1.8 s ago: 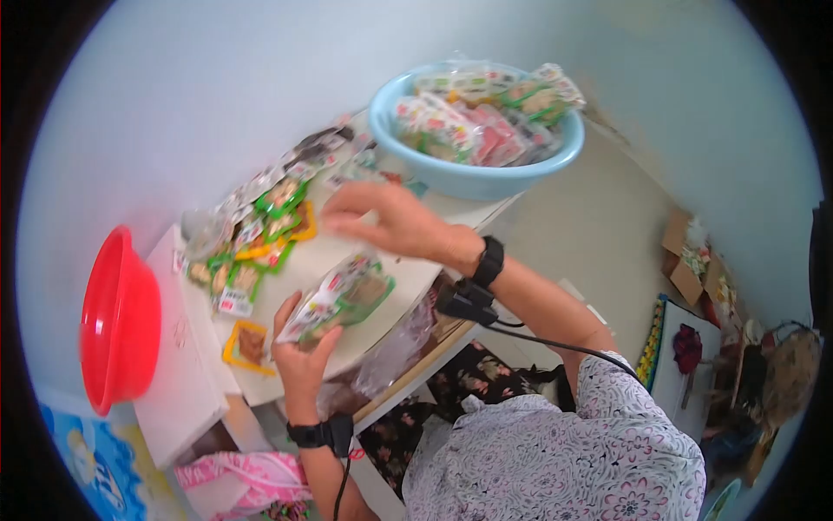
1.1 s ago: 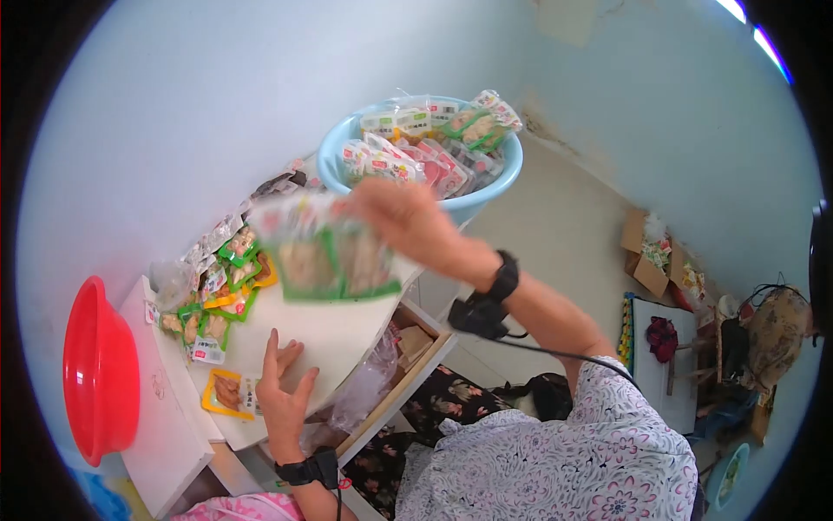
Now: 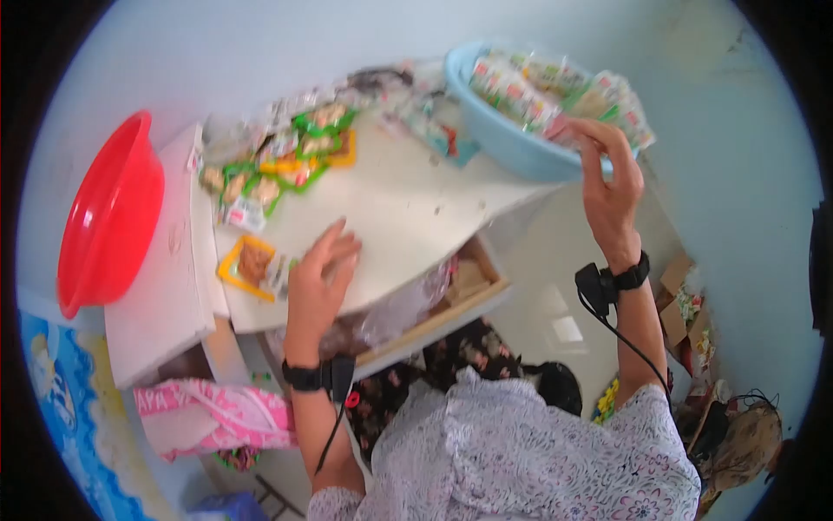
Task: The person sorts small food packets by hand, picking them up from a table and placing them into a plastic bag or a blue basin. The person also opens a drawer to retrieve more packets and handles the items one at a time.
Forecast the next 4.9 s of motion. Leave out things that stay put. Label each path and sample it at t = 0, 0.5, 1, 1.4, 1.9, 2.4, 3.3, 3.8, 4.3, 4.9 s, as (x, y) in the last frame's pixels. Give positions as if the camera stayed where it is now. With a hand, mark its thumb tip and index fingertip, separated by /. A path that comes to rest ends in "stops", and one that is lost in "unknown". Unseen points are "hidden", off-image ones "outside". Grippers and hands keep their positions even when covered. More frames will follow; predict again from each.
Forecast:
wooden drawer: (404, 323) (404, 323) (400, 324) (387, 335) stops
clear zip bag: (406, 302) (406, 302) (406, 302) (401, 314) (336, 341) (369, 335) (394, 292) (382, 270) (370, 233) (366, 225)
left hand: (351, 259)/(340, 219) (326, 326)/(318, 315) (384, 330)/(380, 305) (386, 331)/(381, 324) (272, 350)/(267, 342) (314, 355)/(308, 345) (324, 316)/(319, 309) (297, 299)/(299, 290) (339, 272)/(326, 239) (315, 222)/(305, 204)
right hand: (585, 139)/(578, 126) (446, 247)/(441, 239) (429, 305)/(429, 287) (413, 301)/(418, 296) (413, 306)/(416, 302) (418, 292)/(400, 310) (458, 246)/(446, 254) (459, 210)/(452, 212) (422, 206)/(427, 183) (442, 202)/(444, 188)

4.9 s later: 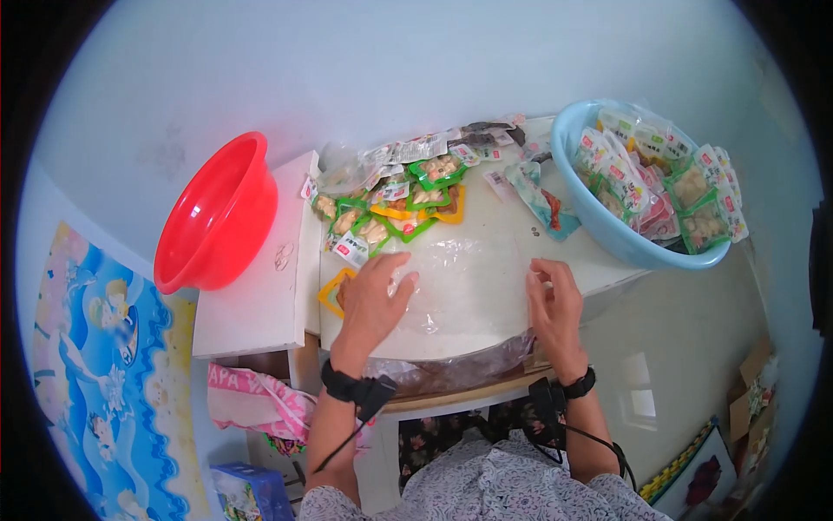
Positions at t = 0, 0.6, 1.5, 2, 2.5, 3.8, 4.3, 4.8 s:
green snack packet: (439, 169) (444, 167) (509, 190) stops
green snack packet: hidden hidden hidden hidden (387, 184) (529, 216) stops
green snack packet: (324, 204) (324, 204) (324, 204) (324, 204) (324, 204) (321, 180) (521, 269) (489, 281)
left hand: (412, 278)/(406, 259) (432, 188)/(424, 174) (513, 216)/(507, 184) (404, 184)/(403, 172) (390, 188)/(380, 189) (325, 187)/(314, 186) (356, 188)/(344, 175) (348, 213)/(332, 217)
right hand: (532, 279)/(535, 267) (539, 282)/(543, 262) (534, 281)/(534, 260) (532, 283)/(532, 263) (531, 284)/(530, 266) (531, 285)/(527, 269) (532, 289)/(527, 274) (517, 287)/(524, 261)

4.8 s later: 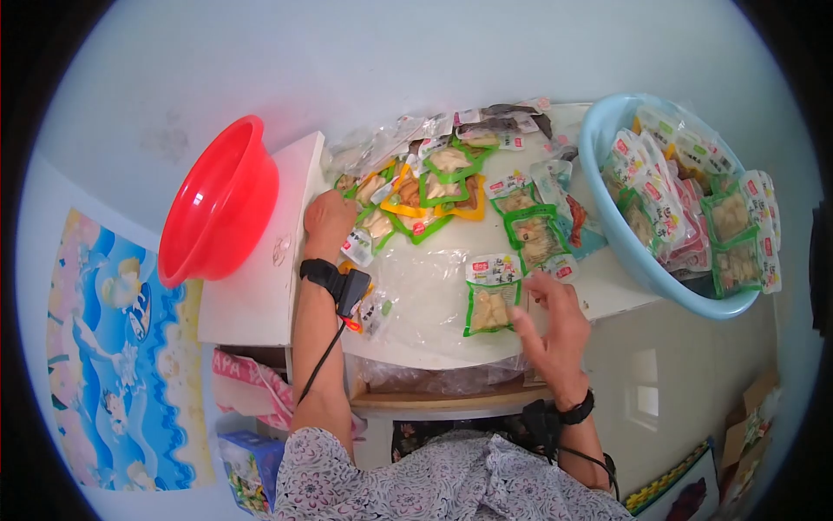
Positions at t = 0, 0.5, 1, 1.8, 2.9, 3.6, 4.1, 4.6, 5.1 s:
crumpled clear zip bag: (362, 154) (362, 154) (362, 154) (366, 134) (560, 268) (588, 292) (352, 154) (276, 233) (276, 233)
green snack packet: (345, 193) (495, 200) stops
green snack packet: hidden hidden hidden (339, 170) (510, 249) (496, 227) (505, 253) stops
left hand: (353, 201)/(336, 204) (371, 176)/(373, 178) (357, 178)/(351, 152) (326, 150)/(325, 147) (514, 245)/(512, 228) (545, 263)/(546, 251) (320, 154)/(317, 155) (343, 215)/(343, 212) (402, 177)/(396, 176)
right hand: (522, 309)/(533, 281) (514, 314)/(526, 287) (515, 311)/(524, 285) (518, 310)/(523, 290) (518, 314)/(522, 294) stops

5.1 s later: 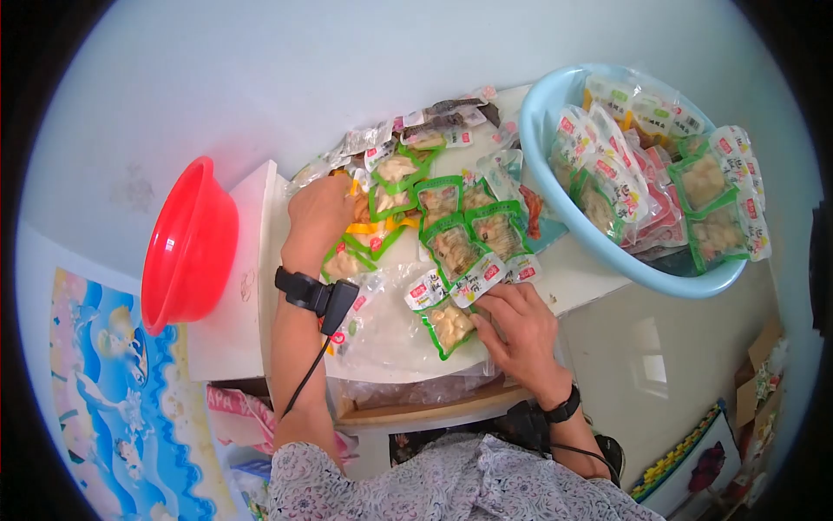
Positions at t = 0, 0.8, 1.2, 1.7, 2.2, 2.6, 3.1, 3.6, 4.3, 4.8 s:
purple snack packet: hidden (391, 127) (339, 153) (370, 134) (390, 140) (409, 177) (387, 186) stops
silver snack packet: (367, 137) hidden hidden (337, 161) (339, 160) (340, 159) (348, 161) (358, 182) (351, 192) (351, 192)
left hand: (347, 196)/(342, 195) (380, 161)/(382, 141) (321, 176)/(323, 168) (352, 163)/(343, 152) (396, 155)/(388, 130) (401, 198)/(403, 163) (348, 188)/(331, 149) (353, 207)/(341, 179) (368, 334)/(355, 301) (393, 421)/(391, 411)
right hand: (480, 319)/(483, 302) (482, 320)/(484, 300) (482, 321)/(483, 302) (480, 323)/(481, 304) (481, 324)/(481, 301) (480, 327)/(483, 311) (478, 327)/(481, 309) (476, 325)/(479, 309) (490, 324)/(491, 319) (499, 345)/(508, 335)

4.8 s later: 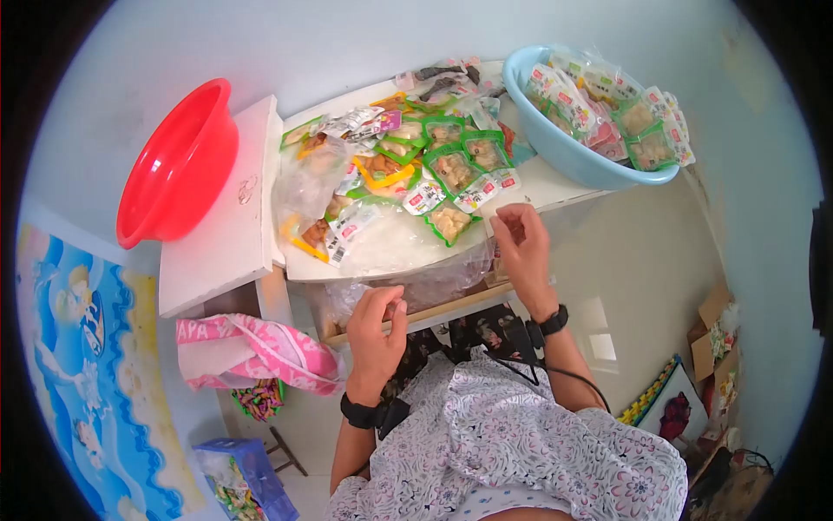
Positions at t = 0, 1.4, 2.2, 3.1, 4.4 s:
green snack packet: (444, 216) (421, 295) (519, 220) (491, 143) (505, 211)
left hand: (400, 304)/(400, 290) (413, 299)/(412, 265) (439, 257)/(434, 234) (393, 258)/(383, 218) (436, 235)/(435, 241)
right hand: (493, 225)/(499, 217) (448, 288)/(436, 272) (544, 227)/(536, 220) (499, 157)/(503, 159) (536, 208)/(522, 205)

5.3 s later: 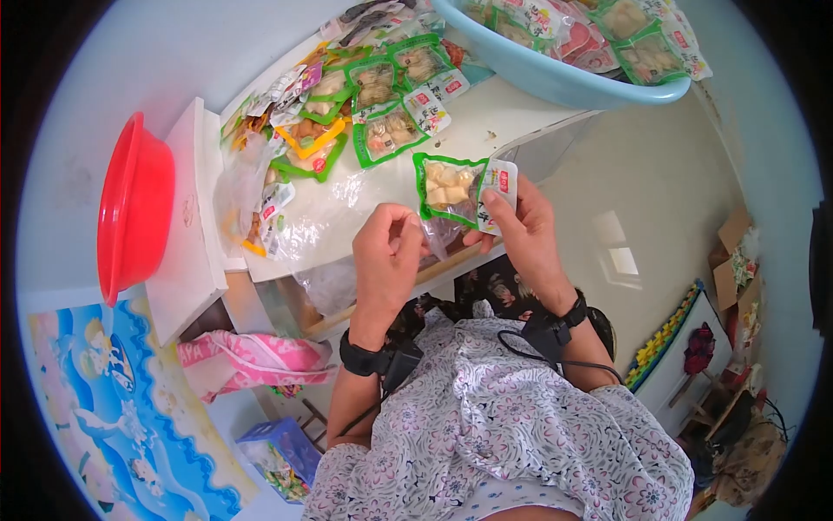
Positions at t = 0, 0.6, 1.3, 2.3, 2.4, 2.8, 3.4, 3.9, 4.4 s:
clear zip bag: (345, 228) (344, 219) (334, 229) (317, 228) (310, 240) (317, 231) (303, 225) (296, 220) (209, 247)
green snack packet: (461, 189) (483, 177) (448, 190) (378, 202) (341, 217) (343, 207) (309, 233) (300, 239) (191, 300)
left hand: (413, 217)/(414, 222) (419, 200)/(394, 200) (394, 204)/(398, 209) (389, 198)/(390, 194) (390, 195)/(391, 191) (356, 196)/(352, 191) (323, 228)/(320, 222) (304, 239)/(302, 234) (129, 296)/(136, 291)
right hand: (488, 189)/(477, 179) (509, 181)/(494, 174) (479, 194)/(467, 180) (407, 213)/(397, 203) (388, 224)/(380, 216) (396, 210)/(400, 189) (372, 210)/(379, 192) (346, 218)/(352, 209) (186, 241)/(189, 233)

